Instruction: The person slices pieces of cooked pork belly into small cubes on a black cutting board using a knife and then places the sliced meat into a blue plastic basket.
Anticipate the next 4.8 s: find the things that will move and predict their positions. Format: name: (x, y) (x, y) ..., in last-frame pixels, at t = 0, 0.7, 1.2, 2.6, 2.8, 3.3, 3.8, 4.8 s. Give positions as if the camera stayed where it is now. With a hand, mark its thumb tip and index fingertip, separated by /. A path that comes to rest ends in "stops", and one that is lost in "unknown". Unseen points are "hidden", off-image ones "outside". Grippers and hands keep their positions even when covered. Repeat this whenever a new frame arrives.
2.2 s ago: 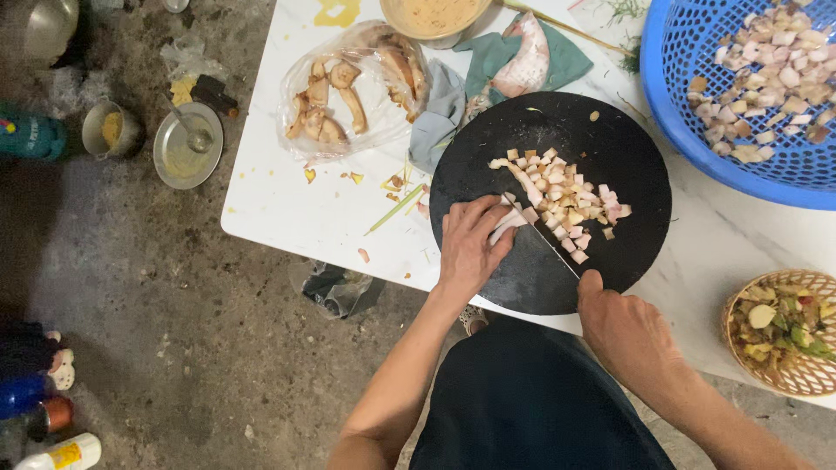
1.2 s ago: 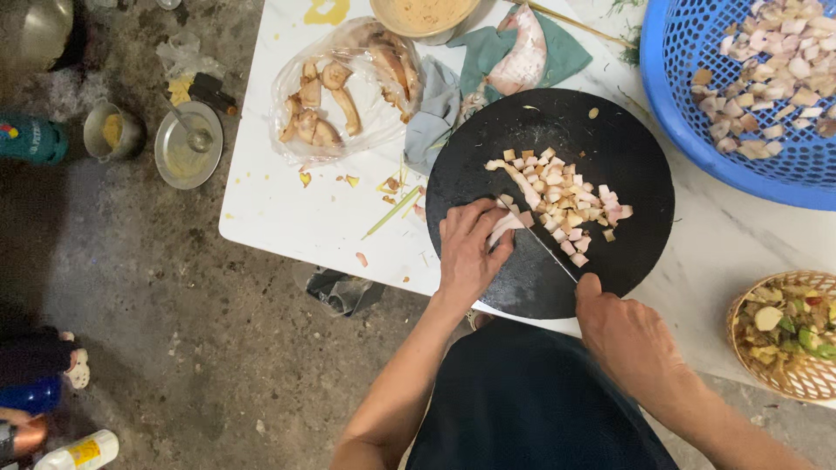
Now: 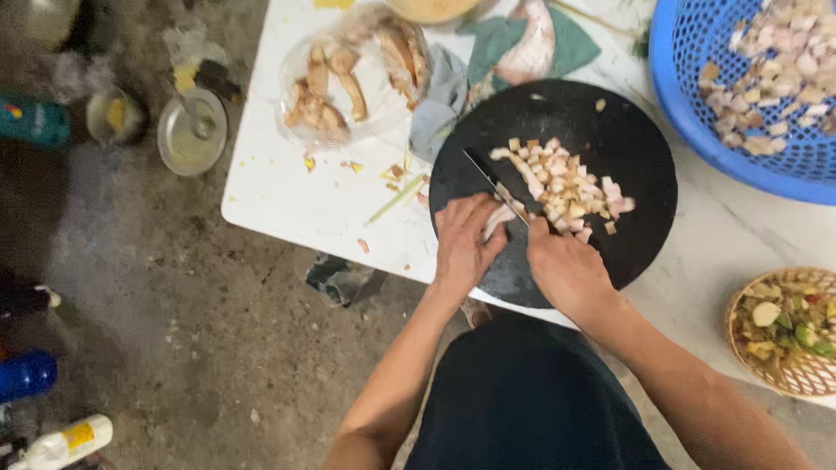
kitchen knife with wooden handle: (517, 213) (533, 236) (536, 244) (507, 219) (532, 237) (500, 226) (524, 256) (521, 262)
bunch of pale pork belly strips: (498, 219) (496, 221) (491, 225) (486, 227) (487, 224) (484, 232) stops
left hand: (502, 225)/(499, 201) (498, 228)/(496, 206) (497, 237)/(490, 213) (493, 236)/(487, 213) (492, 244)/(482, 216) (485, 241)/(480, 217) (486, 244)/(478, 222) (481, 244)/(475, 226)
right hand: (547, 247)/(549, 239) (564, 270)/(565, 260) (568, 278)/(573, 281) (538, 255)/(541, 246) (554, 274)/(567, 282) (531, 256)/(535, 251) (557, 290)/(561, 288) (551, 290)/(558, 298)

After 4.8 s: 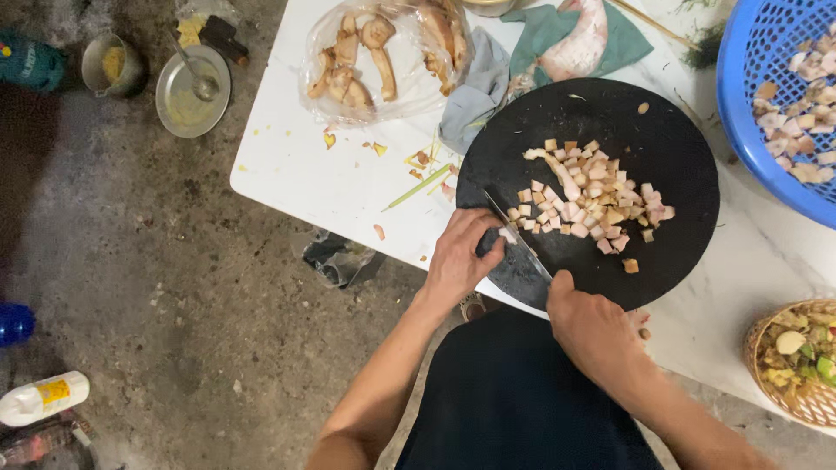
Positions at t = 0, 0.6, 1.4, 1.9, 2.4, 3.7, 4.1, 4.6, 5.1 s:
kitchen knife with wooden handle: (537, 262) (572, 234) (561, 234) (570, 236) (551, 221) (557, 235) (547, 231) (537, 235) (534, 234)
long thin pork belly strip: (558, 168) (553, 160) (536, 148) (511, 198) (504, 200) (503, 202) (500, 205) (494, 213) (491, 207)
left hand: (500, 240)/(496, 222) (527, 167)/(540, 155) (529, 163)/(527, 149) (516, 209)/(516, 190) (508, 203)/(511, 189) (505, 212)/(505, 200) (500, 218)/(504, 202) (492, 226)/(498, 210) (488, 224)/(489, 212)
right hand: (565, 293)/(572, 302) (589, 278)/(599, 280) (582, 276)/(589, 270) (592, 276)/(603, 279) (578, 261)/(581, 254) (575, 280)/(587, 282) (568, 265)/(574, 266) (563, 273)/(564, 271) (561, 274)/(564, 273)

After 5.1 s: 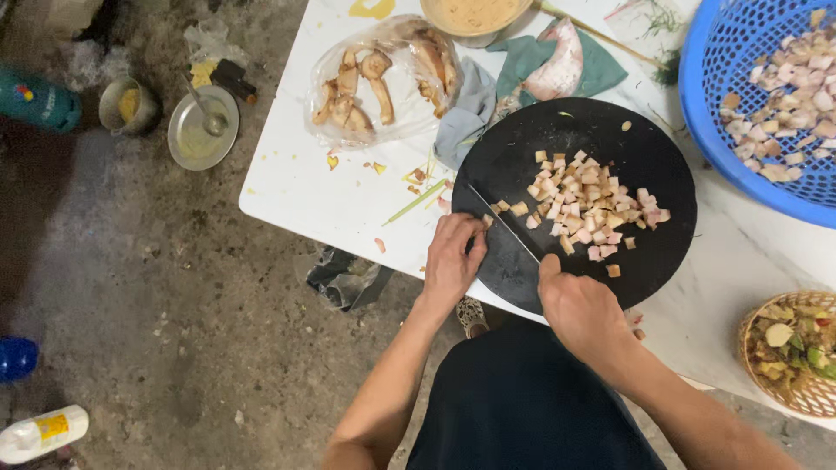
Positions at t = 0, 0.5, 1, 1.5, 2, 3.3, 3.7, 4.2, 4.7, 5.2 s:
kitchen knife with wooden handle: (526, 248) (521, 244) (552, 281) (710, 270) (656, 256) (791, 187) (807, 186) (624, 237) (626, 292) (576, 263)
large heap of diced pork belly: (590, 204) (590, 204) (590, 204) (590, 204) (598, 209) (778, 83) (786, 118) stops
small handful of diced pork belly: hidden hidden hidden hidden hidden (590, 251) (590, 251) (580, 253) (591, 252) (557, 215)
left hand: (482, 239)/(482, 227) (474, 242)/(475, 226) (423, 264)/(394, 237) (424, 306)/(387, 276) (542, 211)/(506, 163) outside/(822, 60) (534, 146)/(520, 122) (559, 201)/(549, 160) (616, 279)/(588, 220) (567, 210)/(554, 187)
right hand: (554, 286)/(557, 285) (552, 287)/(553, 284) (568, 314)/(581, 286) (668, 297)/(691, 303) (654, 297)/(677, 301) (772, 197)/(779, 205) (809, 257)/outside (658, 276)/(661, 264) (622, 313)/(632, 324) (571, 286)/(578, 294)

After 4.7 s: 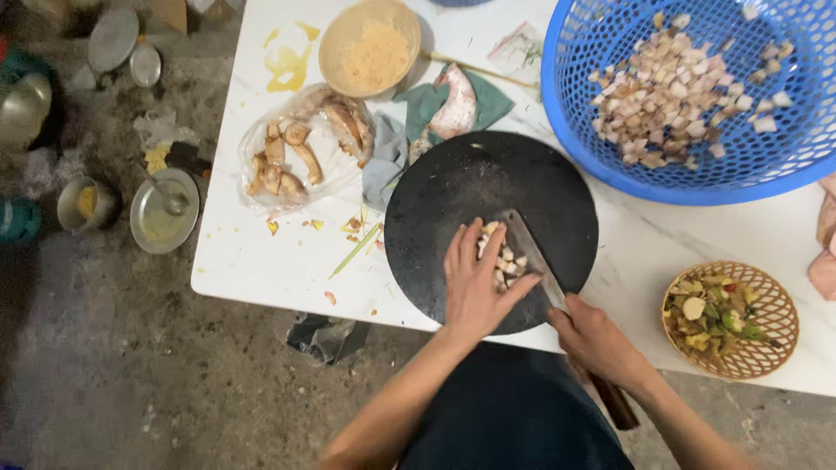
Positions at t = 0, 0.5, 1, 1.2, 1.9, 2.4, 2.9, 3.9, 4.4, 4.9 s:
kitchen knife with wooden handle: (553, 290) (500, 270) (725, 166) (800, 155) (546, 249) (567, 266) (515, 255) (513, 282) (511, 271) (523, 287)
small handful of diced pork belly: (502, 258) (466, 230) (654, 86) (651, 96) hidden hidden hidden hidden hidden hidden
curved browned pork belly slice: (308, 161) (308, 161) (308, 161) (308, 161) (306, 171) (347, 192) (453, 224) (446, 261) (446, 260) (462, 256)
left hand: (533, 280)/(499, 229) (478, 223)/(464, 204) (659, 62)/(646, 62) (612, 35)/(604, 26) (324, 182)/(315, 179) (349, 202)/(346, 190) (428, 239)/(418, 217) (448, 285)/(443, 274) (448, 287)/(449, 269) (470, 266)/(469, 249)
right hand: (552, 310)/(564, 320) (498, 293)/(508, 299) (719, 220)/(735, 209) (792, 200)/(813, 209) (567, 281)/(578, 273) (579, 298)/(595, 290) (528, 282)/(548, 286) (529, 307)/(547, 310) (522, 307)/(542, 307) (540, 321)/(556, 323)

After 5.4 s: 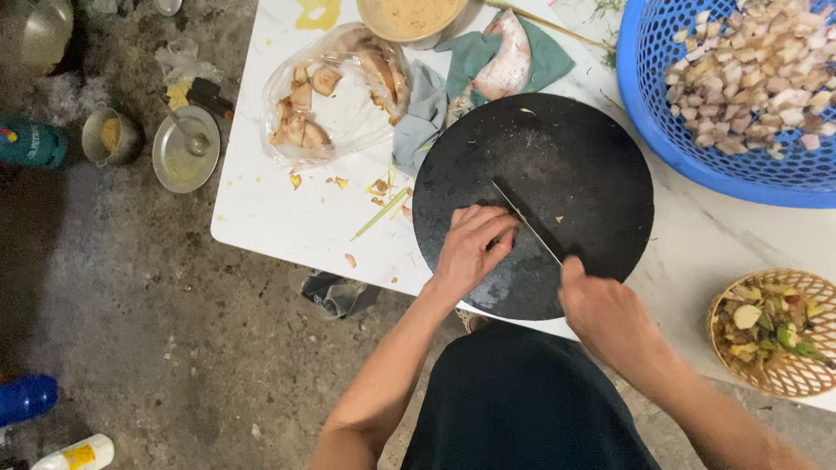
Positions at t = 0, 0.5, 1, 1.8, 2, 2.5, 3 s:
kitchen knife with wooden handle: (549, 248) (549, 259) (533, 236) (536, 253) (524, 242) (525, 249) (526, 251)
curved browned pork belly slice: (502, 228) (502, 231) (498, 230) (492, 235) (490, 233) stops
left hand: (512, 237)/(515, 223) (507, 240)/(512, 227) (503, 240)/(507, 225) (497, 241)/(500, 229) (497, 243)/(500, 227) (493, 240)/(496, 228) (490, 241)/(492, 227)
right hand: (563, 287)/(577, 288) (583, 302)/(588, 302) (562, 276)/(565, 270) (561, 296)/(573, 295) (551, 276)/(555, 276) (547, 283)/(558, 284) (549, 288)/(561, 294)

